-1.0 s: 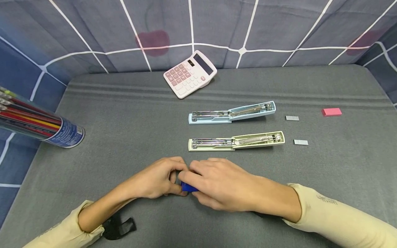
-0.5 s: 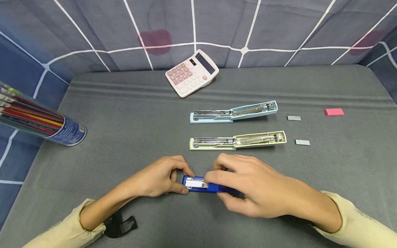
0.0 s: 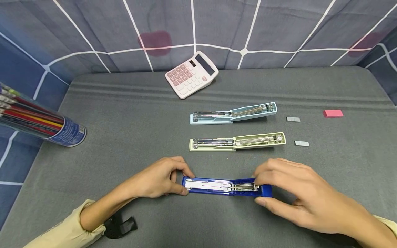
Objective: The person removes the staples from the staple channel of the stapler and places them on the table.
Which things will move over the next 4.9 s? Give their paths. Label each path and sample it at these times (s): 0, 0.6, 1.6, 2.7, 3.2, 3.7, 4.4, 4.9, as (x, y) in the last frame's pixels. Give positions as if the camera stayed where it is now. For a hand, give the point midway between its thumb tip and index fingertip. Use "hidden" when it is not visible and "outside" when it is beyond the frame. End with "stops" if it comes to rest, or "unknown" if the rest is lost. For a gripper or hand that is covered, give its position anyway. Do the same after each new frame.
silver strip of staples: hidden hidden hidden hidden hidden (202, 184) (216, 176) (257, 170)
right hand: (256, 197) (271, 193) (201, 196) (193, 192) (188, 191) (189, 188) (213, 181) (254, 174)

